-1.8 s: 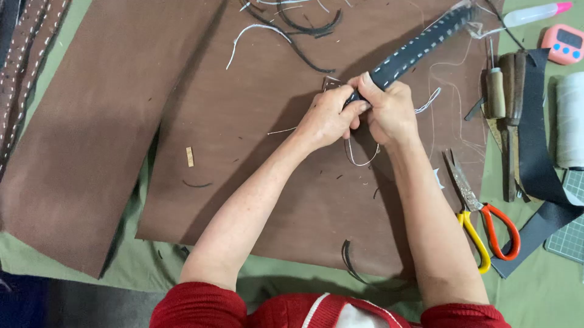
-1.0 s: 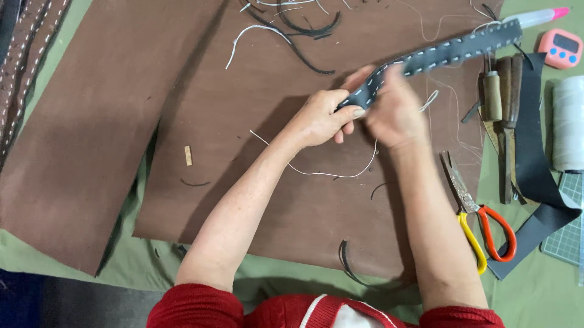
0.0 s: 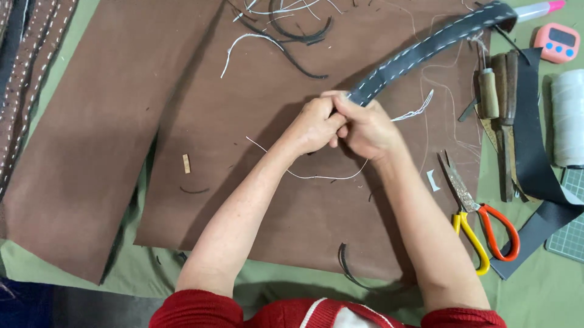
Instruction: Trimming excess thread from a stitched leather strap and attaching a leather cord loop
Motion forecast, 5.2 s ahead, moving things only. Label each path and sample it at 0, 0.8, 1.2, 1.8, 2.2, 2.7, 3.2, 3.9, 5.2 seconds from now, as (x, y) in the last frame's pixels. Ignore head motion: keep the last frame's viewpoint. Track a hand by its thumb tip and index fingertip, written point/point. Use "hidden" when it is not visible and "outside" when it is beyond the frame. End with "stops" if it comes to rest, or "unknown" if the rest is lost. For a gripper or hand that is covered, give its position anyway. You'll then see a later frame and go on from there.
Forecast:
black leather strap with white stitching: (420, 53) (402, 54) (404, 57) (428, 73) (417, 73) (413, 82) (380, 88) (362, 93) (287, 112)
left hand: (345, 114)/(348, 120) (348, 115)/(351, 116) (352, 113)/(349, 123) (356, 124)/(356, 137) (350, 114)/(346, 126) (312, 125)/(314, 136) (359, 114)/(339, 111) (308, 111)/(286, 117) (348, 115)/(342, 113)
right hand: (338, 96)/(322, 98) (340, 95)/(329, 94) (360, 84)/(341, 85) (432, 46)/(395, 69) (357, 74)/(342, 90) (428, 50)/(413, 70) (359, 72)/(327, 83) (442, 48)/(424, 68) (416, 52)/(397, 70)

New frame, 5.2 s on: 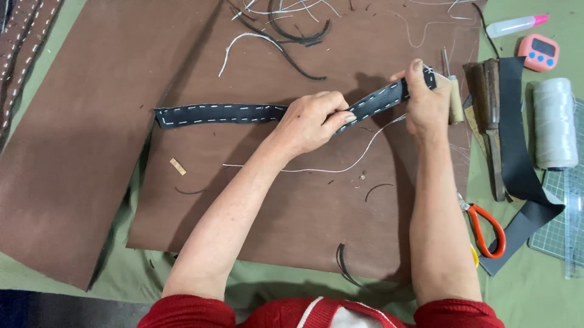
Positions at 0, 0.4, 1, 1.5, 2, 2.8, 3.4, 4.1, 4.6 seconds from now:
black leather strap with white stitching: (287, 113) (287, 111) (288, 112) (393, 89) (344, 97) (381, 81) (354, 95) (283, 82) (290, 94)
short white thread tail: hidden hidden hidden hidden (441, 66) (458, 49) hidden hidden hidden
left hand: (349, 117)/(343, 114) (352, 105)/(346, 100) (350, 104)/(344, 99) (325, 125)/(305, 127) (325, 88)/(318, 97) (345, 126)/(335, 133) (306, 119)/(297, 127) (352, 118)/(342, 96) (345, 122)/(324, 126)
right hand: (415, 57)/(395, 74) (349, 84)/(337, 83) (359, 84)/(340, 81) (508, 51)/(492, 43) (368, 81)/(320, 118) (362, 80)/(345, 92) (429, 57)/(412, 67) (364, 76)/(354, 80) (385, 72)/(374, 83)

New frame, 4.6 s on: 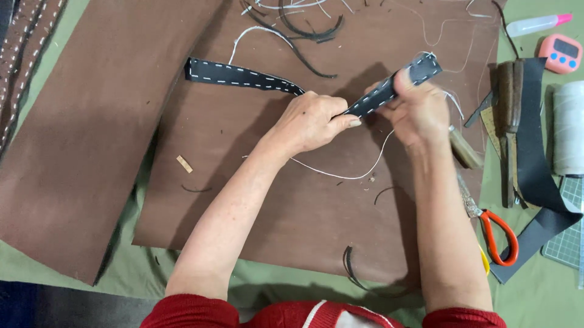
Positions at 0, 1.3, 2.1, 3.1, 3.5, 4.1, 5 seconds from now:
black leather strap with white stitching: (299, 91) (298, 100) (288, 96) (384, 95) (380, 77) (386, 77) (373, 81)
left hand: (356, 122)/(333, 125) (354, 127)/(337, 131) (343, 108)/(339, 112) (310, 125)/(296, 128) (297, 95)/(286, 106) (333, 134)/(329, 141) (240, 101)/(246, 113)
right hand: (399, 70)/(387, 81) (410, 67)/(411, 75) (368, 101)/(375, 113) (490, 53)/(479, 62) (476, 57)/(447, 57) (352, 81)/(337, 90) (496, 47)/(469, 66)

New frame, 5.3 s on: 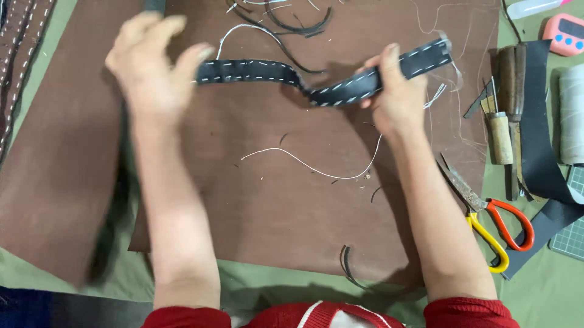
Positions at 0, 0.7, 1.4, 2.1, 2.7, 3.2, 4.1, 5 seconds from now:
black leather strap with white stitching: (299, 84) (250, 62) (264, 78) (268, 87) (268, 65) (280, 58) (258, 52) (256, 51)
scissors with yellow and orange handles: (484, 214) (484, 214) (484, 214) (484, 214) (484, 214) (484, 214) (437, 163) (387, 140)
short white thread tail: hidden (390, 63) (449, 57) (425, 82) (393, 77) (390, 78) (384, 73) (380, 64)
left hand: (212, 47)/(182, 22) (295, 102)/(286, 101) (395, 102)/(400, 92) (383, 115)/(394, 102) (343, 91)/(337, 104) (344, 99)/(340, 100) (337, 88)/(345, 76) (323, 76)/(336, 60)
right hand: (391, 44)/(368, 67) (414, 45)/(421, 56) (477, 25)/(443, 48) (490, 21)/(472, 37) (465, 54)/(479, 44) (562, 167)/(554, 188) (427, 187)/(417, 148) (388, 147)/(370, 137)

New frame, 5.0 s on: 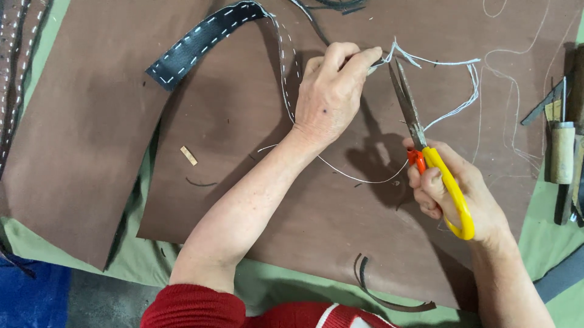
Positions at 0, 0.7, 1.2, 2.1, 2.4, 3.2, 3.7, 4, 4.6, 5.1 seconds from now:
scissors with yellow and orange handles: (425, 155) (426, 152) (436, 149) (430, 151) (434, 154) stops
left hand: (357, 70)/(375, 53) (370, 73)/(386, 66) (359, 73)/(381, 64) (358, 72)/(384, 58) (354, 70)/(381, 56) (378, 69)/(387, 72) (355, 72)/(387, 74) stops
right hand: (425, 164)/(404, 146) (422, 165)/(408, 145) (430, 159)/(417, 141) (419, 175)/(415, 156) (430, 184)/(414, 153) (445, 169)/(416, 149) (437, 173)/(417, 149) (429, 173)/(416, 153) stops

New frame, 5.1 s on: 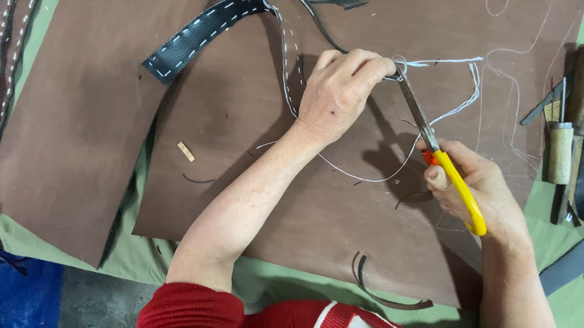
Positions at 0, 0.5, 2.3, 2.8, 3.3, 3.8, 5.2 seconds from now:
black leather strap with white stitching: (285, 32) (285, 32) hidden (156, 32) hidden hidden (324, 109)
scissors with yellow and orange handles: (435, 152) (437, 153) (514, 203) stops
long white thread: (386, 179) (386, 179) (386, 179) (386, 179) (378, 91) outside outside
short white thread tail: (439, 61) (439, 60) (427, 58) (388, 146) (364, 52) outside hidden
right hand: (430, 172)/(417, 151) (425, 172)/(418, 152) (456, 72)/(454, 52) (420, 152)/(404, 139) unknown

